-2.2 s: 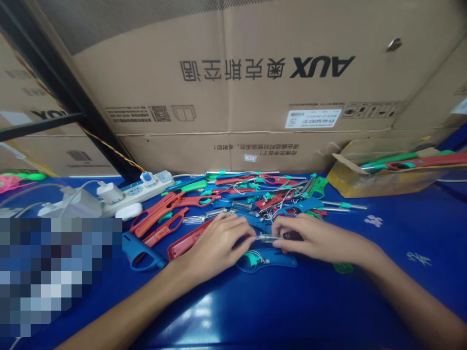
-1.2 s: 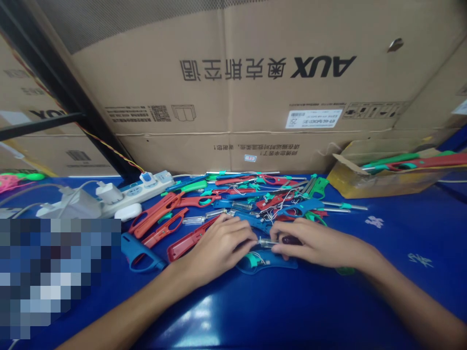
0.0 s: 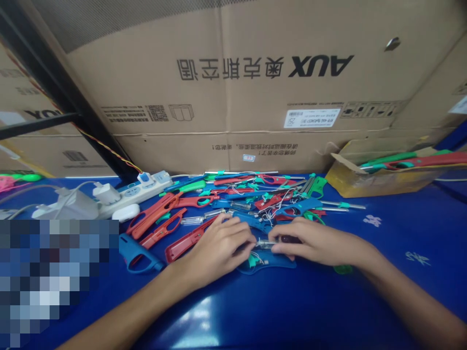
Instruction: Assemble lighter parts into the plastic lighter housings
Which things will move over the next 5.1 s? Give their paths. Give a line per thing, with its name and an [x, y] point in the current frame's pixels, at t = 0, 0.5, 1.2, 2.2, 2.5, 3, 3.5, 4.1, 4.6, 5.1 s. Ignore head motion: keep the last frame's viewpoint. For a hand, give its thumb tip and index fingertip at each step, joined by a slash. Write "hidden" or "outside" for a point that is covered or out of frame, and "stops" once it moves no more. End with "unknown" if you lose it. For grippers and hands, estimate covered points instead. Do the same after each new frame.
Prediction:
clear lighter fuel tank: [274, 244] [276, 247] [277, 249] [276, 253] [275, 255] [275, 255] [274, 255] [273, 256] hidden hidden
left hand: [254, 245]/[256, 248] [258, 252]/[258, 250] [260, 256]/[260, 253] [257, 255]/[255, 256] stops
right hand: [274, 251]/[277, 256] [275, 252]/[275, 258] [276, 256]/[272, 257] [276, 260]/[269, 253] [275, 260]/[268, 257] [276, 258]/[266, 257] [278, 257]/[267, 256] [277, 255]/[262, 260] [277, 253]/[262, 260] [273, 260]/[262, 264]

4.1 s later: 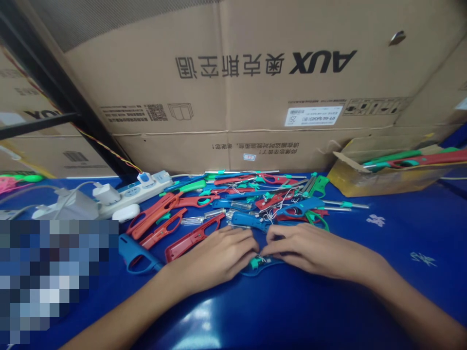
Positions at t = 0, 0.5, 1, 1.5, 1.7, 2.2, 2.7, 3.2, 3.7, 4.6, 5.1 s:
left hand: [257, 257]/[258, 258] [258, 256]/[258, 257] [257, 256]/[256, 258] [257, 258]/[256, 258] [262, 269]/[256, 258] stops
right hand: [278, 256]/[263, 261] [278, 254]/[263, 260] [274, 261]/[263, 265] [276, 263]/[265, 266] [276, 265]/[266, 266] [277, 264]/[267, 268] [274, 263]/[268, 260] stops

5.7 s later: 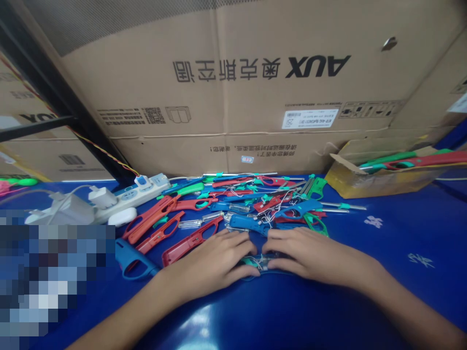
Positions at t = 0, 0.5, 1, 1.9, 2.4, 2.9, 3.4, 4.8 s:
left hand: [261, 275]/[256, 260] [260, 275]/[256, 260] [260, 275]/[257, 260] [261, 275]/[257, 260] [260, 275]/[258, 260] [257, 262]/[257, 261] [249, 253]/[247, 259] [236, 256]/[236, 258]
right hand: [270, 266]/[266, 260] [270, 265]/[267, 260] [269, 266]/[267, 261] [270, 266]/[264, 258] [269, 266]/[267, 259] [271, 266]/[275, 260] [273, 266]/[276, 259] [276, 259]/[280, 255]

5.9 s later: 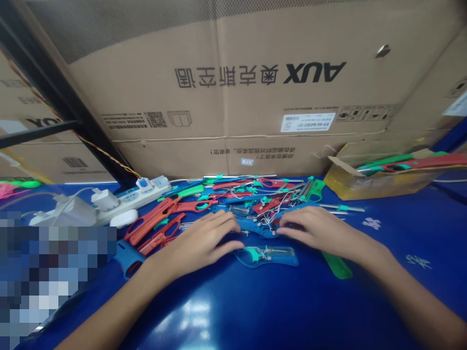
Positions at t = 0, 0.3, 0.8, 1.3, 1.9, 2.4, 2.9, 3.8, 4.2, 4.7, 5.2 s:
left hand: [242, 245]/[240, 236] [228, 222]/[232, 218] [228, 225]/[231, 220] [228, 218]/[227, 220] [232, 218]/[233, 219] [236, 224]/[246, 213] [243, 232]/[250, 226] [239, 229]/[240, 225] [235, 244]/[229, 242] [238, 252]/[235, 256] [240, 253]/[237, 255]
right hand: [279, 230]/[282, 234] [294, 209]/[298, 214] [351, 210]/[352, 216] unknown

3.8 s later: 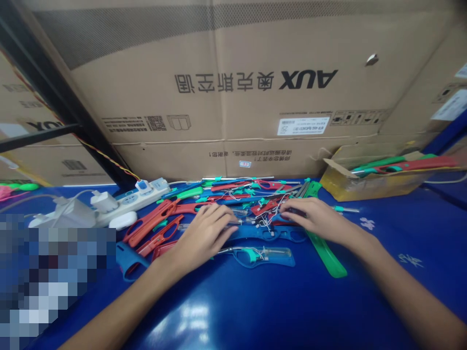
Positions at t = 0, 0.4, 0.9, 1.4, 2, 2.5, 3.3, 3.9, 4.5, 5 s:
blue lighter housing cover half: [244, 232] [244, 232] [244, 232] [244, 233] [284, 201] [261, 221] [265, 228] [263, 243] [263, 251] [263, 237]
left hand: [237, 230]/[238, 226] [234, 245]/[227, 243] [236, 253]/[233, 257] [238, 254]/[235, 255] [237, 254]/[235, 254] [236, 254]/[236, 250] [236, 255]/[228, 255] [236, 253]/[235, 251] [236, 254]/[245, 255] [236, 255]/[255, 251]
right hand: [284, 214]/[279, 216] [312, 204]/[312, 209] [314, 201]/[313, 204] [261, 239]/[247, 231] [275, 210]/[276, 204] [272, 210]/[270, 198] [279, 218]/[280, 214] [289, 248]/[290, 250] [278, 273]/[292, 250] [275, 254]/[273, 238]

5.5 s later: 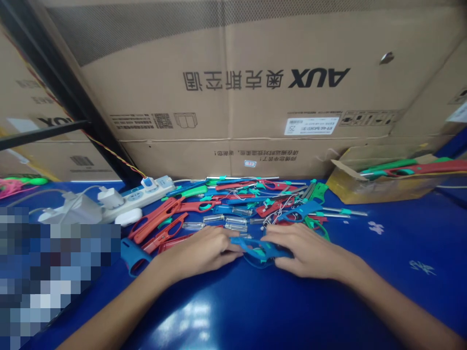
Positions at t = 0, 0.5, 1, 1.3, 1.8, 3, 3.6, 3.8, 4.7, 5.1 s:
blue lighter housing cover half: [264, 249] [263, 249] [262, 249] [263, 250] [264, 246] [274, 255] stops
right hand: [278, 257]/[264, 252] [278, 257]/[262, 252] [277, 257]/[261, 250] [277, 259]/[264, 254] [271, 259]/[266, 253] [278, 273]/[279, 256] stops

